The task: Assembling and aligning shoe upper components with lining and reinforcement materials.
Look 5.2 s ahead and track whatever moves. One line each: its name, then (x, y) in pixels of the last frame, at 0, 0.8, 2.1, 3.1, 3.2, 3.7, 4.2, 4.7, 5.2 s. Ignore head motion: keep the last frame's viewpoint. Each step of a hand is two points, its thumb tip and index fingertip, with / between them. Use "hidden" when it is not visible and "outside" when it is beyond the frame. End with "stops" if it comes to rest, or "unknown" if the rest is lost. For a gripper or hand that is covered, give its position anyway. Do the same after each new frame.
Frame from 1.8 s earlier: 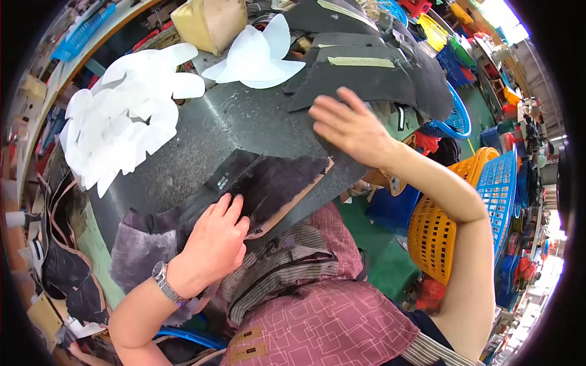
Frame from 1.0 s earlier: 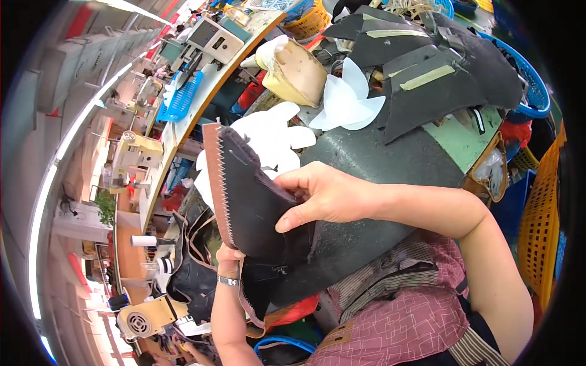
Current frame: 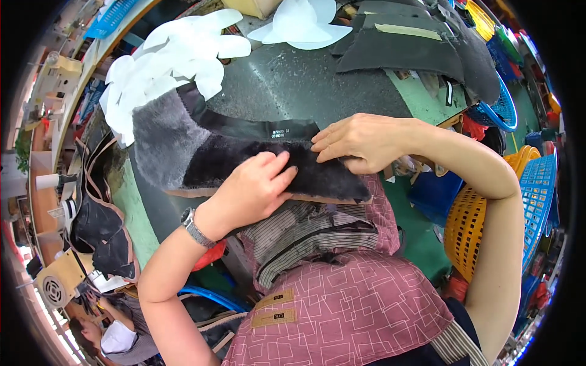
black leather boot upper with gray fur lining: (233, 157) (245, 150) (237, 178) (224, 181) (225, 179) (218, 185) (229, 177) (228, 171) (245, 164)
left hand: (282, 197)/(291, 172) (276, 191)/(278, 156) (225, 229)/(216, 205) (171, 225)/(184, 228) (205, 231)/(198, 225) (148, 207)/(159, 193) (176, 198)/(174, 201) (169, 174)/(164, 175) (226, 188)/(225, 164)
right hand: (350, 164)/(323, 158) (299, 155)/(286, 154) (253, 218)/(220, 180) (255, 199)/(221, 186) (252, 197)/(220, 182) (244, 208)/(211, 189) (188, 191)/(171, 177) (192, 193)/(177, 169) (213, 122)/(207, 88)

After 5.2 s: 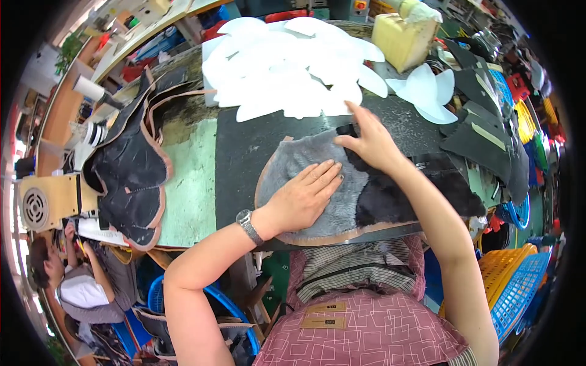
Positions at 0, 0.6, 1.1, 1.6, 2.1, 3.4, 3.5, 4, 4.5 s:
black leather boot upper with gray fur lining: (357, 188) (364, 191) (366, 80) (433, 45) (418, 69) (405, 201) (411, 196) (457, 150) (439, 264)
left hand: (327, 200)/(338, 179) (332, 198)/(339, 167) (187, 116)/(293, 89) (338, 125)/(363, 107) (321, 82)/(350, 140) (387, 213)/(399, 186) (388, 219)/(397, 195) (431, 136)/(389, 90) (431, 208)/(414, 192)
right hand: (341, 137)/(349, 105) (346, 124)/(351, 123) (426, 103)/(404, 102) (495, 78)/(483, 76) (460, 98)/(452, 80) (443, 202)/(456, 153) (444, 187)/(459, 163) (475, 150)/(475, 126) (457, 191)/(419, 175)

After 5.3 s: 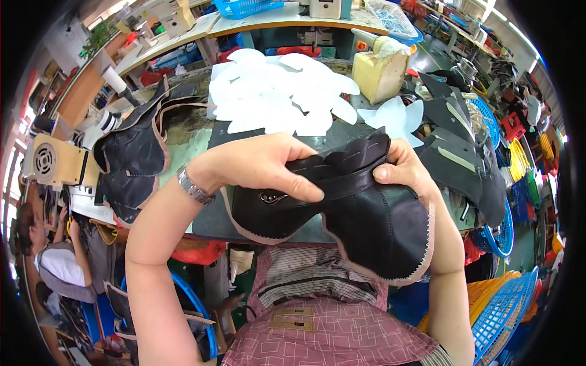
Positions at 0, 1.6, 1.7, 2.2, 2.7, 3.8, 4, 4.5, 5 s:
black leather boot upper with gray fur lining: (343, 201) (309, 173) (302, 151) (334, 142) (333, 134) (305, 141) (288, 140) (307, 168) (410, 287)
left hand: (321, 199)/(317, 189) (314, 189)/(316, 181) (293, 150)/(302, 137) (306, 118)/(304, 107) (283, 81)/(297, 90) (253, 109)/(255, 127) (235, 89)/(247, 94) (289, 146)/(268, 154) (366, 311)/(388, 298)
right hand: (371, 177)/(351, 156) (339, 107)/(354, 101) (383, 103)/(398, 94) (354, 165)/(354, 146) (346, 162)/(349, 144) (369, 144)/(370, 136) (337, 176)/(329, 166) (358, 165)/(347, 150) (469, 255)/(461, 253)

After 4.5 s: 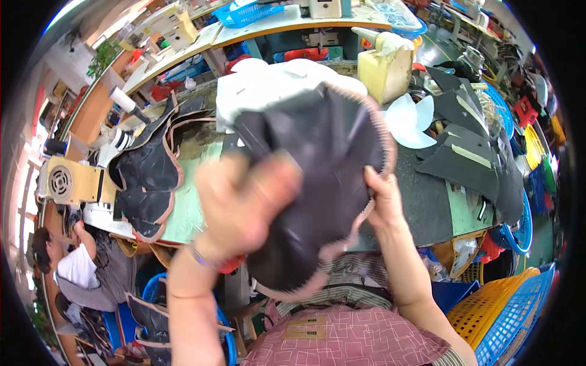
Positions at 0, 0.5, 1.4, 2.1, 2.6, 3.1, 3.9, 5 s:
black leather boot upper with gray fur lining: (316, 178) (423, 292) (397, 274) (380, 274) (375, 273) (383, 267) (452, 259) (432, 190)
left hand: (286, 166)/(270, 173) (379, 317)/(401, 304) (384, 284)/(387, 259) (394, 253)/(390, 239) (388, 247)/(385, 243) (396, 295)/(407, 294) (448, 234)/(444, 242) (406, 195)/(415, 186)
right hand: (367, 172)/(356, 157) (484, 258)/(476, 256) (441, 243)/(439, 247) (407, 256)/(407, 260) (404, 246)/(399, 247) (398, 274)/(394, 274) (466, 304)/(460, 280) (475, 212)/(475, 178)

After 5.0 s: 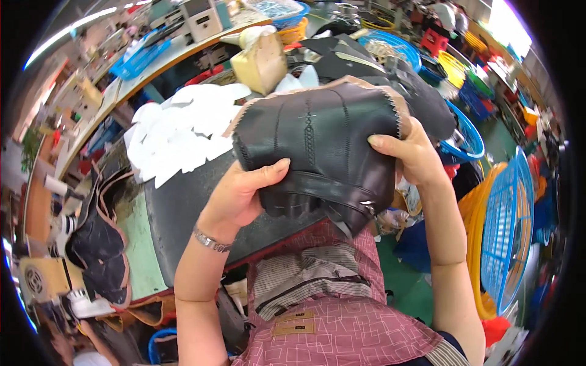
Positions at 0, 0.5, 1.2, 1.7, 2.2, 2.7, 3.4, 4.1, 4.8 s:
black leather boot upper with gray fur lining: (313, 146) (286, 143) (240, 190) (241, 230) (261, 207) (255, 224) (264, 216) (275, 201) (284, 196)
left hand: (283, 165)/(296, 152) (198, 173)/(271, 151) (193, 226)/(202, 238) (228, 236)/(212, 214) (240, 229)/(233, 218) (248, 241)/(236, 221) (204, 244)/(227, 231) (291, 237)/(275, 209) (287, 221)/(282, 214)
right hand: (373, 143)/(362, 112) (312, 120)/(311, 114) (275, 198)/(279, 176) (279, 215)/(277, 203) (290, 222)/(305, 173) (291, 205)/(291, 189) (295, 217)/(304, 190) (298, 225)/(288, 214) (307, 209)/(306, 203)

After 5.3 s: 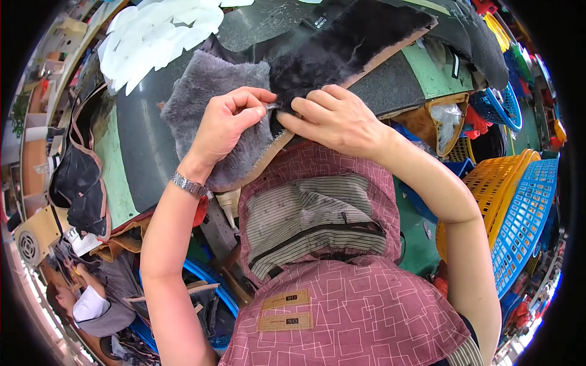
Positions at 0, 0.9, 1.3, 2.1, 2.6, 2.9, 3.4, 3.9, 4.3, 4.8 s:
black leather boot upper with gray fur lining: (279, 91) (262, 94) (249, 88) (241, 82) (255, 84) (258, 87) (272, 83) (268, 90) (268, 87) (278, 76)
left hand: (261, 110)/(264, 116) (246, 72)/(240, 78) (203, 62)/(204, 67) (180, 56)/(186, 60) (189, 37)/(200, 52) (233, 65)/(215, 75) (233, 62)/(227, 56) (267, 110)/(250, 72) (285, 163)/(280, 104) (241, 141)/(274, 116)
right hand: (310, 133)/(295, 122) (277, 119)/(275, 111) (259, 125)/(255, 113) (251, 131)/(240, 110) (250, 128)/(233, 110) (257, 123)/(238, 103) (264, 131)/(250, 111) (291, 94)/(278, 84) (307, 94)/(274, 88) (290, 111)/(262, 92)

